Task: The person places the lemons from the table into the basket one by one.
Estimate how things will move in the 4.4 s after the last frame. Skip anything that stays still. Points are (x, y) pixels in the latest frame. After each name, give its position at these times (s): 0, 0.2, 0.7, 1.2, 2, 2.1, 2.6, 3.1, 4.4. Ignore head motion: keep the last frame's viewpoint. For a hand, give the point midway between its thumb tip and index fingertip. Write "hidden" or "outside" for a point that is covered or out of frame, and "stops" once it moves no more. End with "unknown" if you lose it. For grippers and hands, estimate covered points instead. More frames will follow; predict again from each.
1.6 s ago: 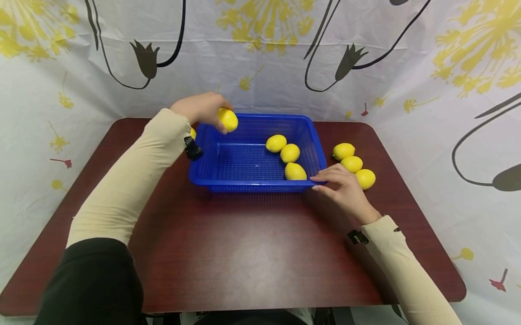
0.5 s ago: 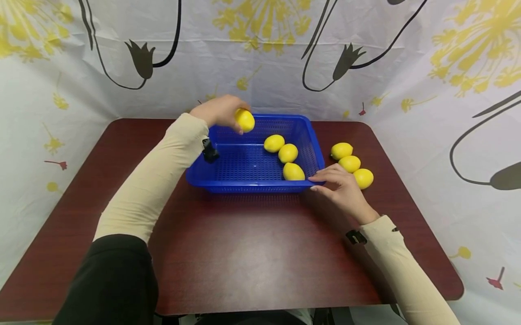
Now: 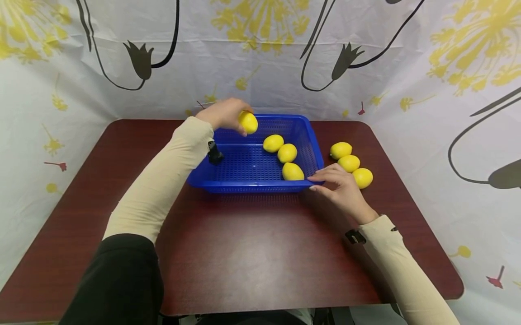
yellow lemon: (247, 123) (249, 124) (251, 127) (252, 133) (255, 141) (255, 142) (255, 144) stops
left hand: (256, 124) (256, 125) (259, 128) (261, 135) (262, 142) (262, 143) stops

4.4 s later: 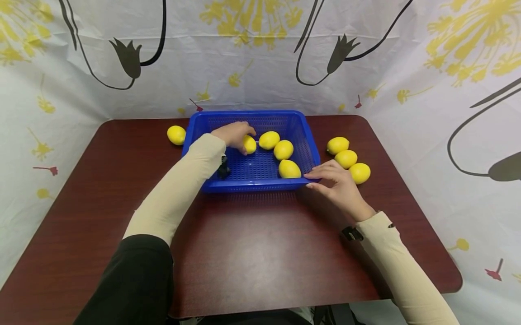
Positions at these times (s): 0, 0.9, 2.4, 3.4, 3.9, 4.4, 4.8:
left hand: (256, 144) (251, 138) (217, 118) (181, 131) (176, 138) (176, 137) (180, 134)

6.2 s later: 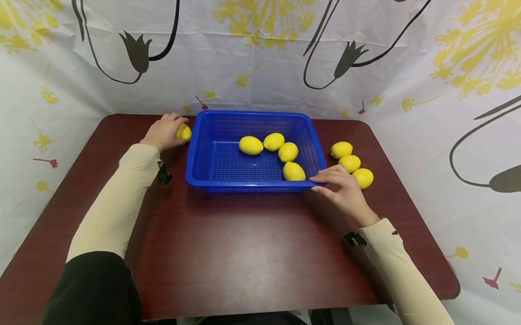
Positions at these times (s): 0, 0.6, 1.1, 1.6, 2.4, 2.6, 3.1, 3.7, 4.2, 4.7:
yellow lemon: (182, 133) (183, 133) (182, 136) (182, 140) (183, 140) (183, 140) (181, 140) (178, 128) (177, 118) (183, 114)
left hand: (190, 131) (188, 132) (189, 136) (189, 143) (190, 141) (190, 141) (189, 140) (185, 128) (186, 119) (192, 116)

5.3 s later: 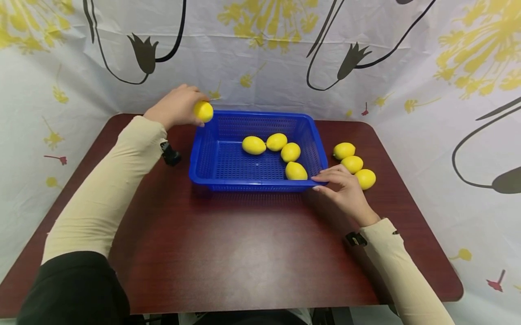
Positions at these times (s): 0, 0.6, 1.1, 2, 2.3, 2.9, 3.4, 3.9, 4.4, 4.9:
yellow lemon: (204, 112) (219, 111) (227, 117) (232, 129) (233, 132) (234, 138) (234, 141) stops
left hand: (212, 114) (227, 114) (235, 119) (240, 132) (240, 134) (240, 140) (240, 144) stops

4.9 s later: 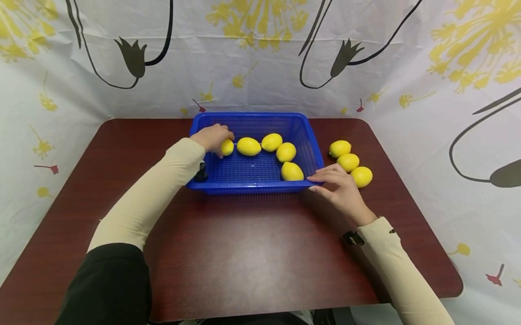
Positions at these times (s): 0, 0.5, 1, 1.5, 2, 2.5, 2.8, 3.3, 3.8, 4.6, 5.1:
yellow lemon: (225, 147) (225, 148) (214, 152) stops
left hand: (233, 149) (233, 146) (233, 137) (230, 124) (223, 119) (209, 120) (203, 125) (196, 147) (194, 168) (193, 187) (195, 187)

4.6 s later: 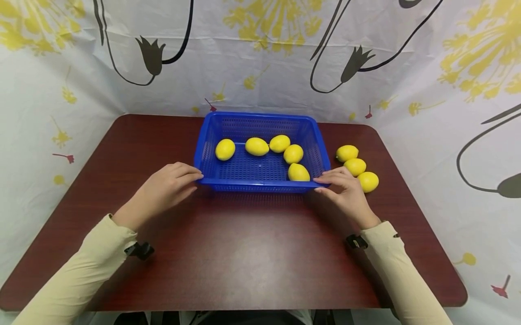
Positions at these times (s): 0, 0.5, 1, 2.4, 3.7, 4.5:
right hand: (321, 185) (321, 186) (321, 186) (339, 172) (359, 158) (369, 166)

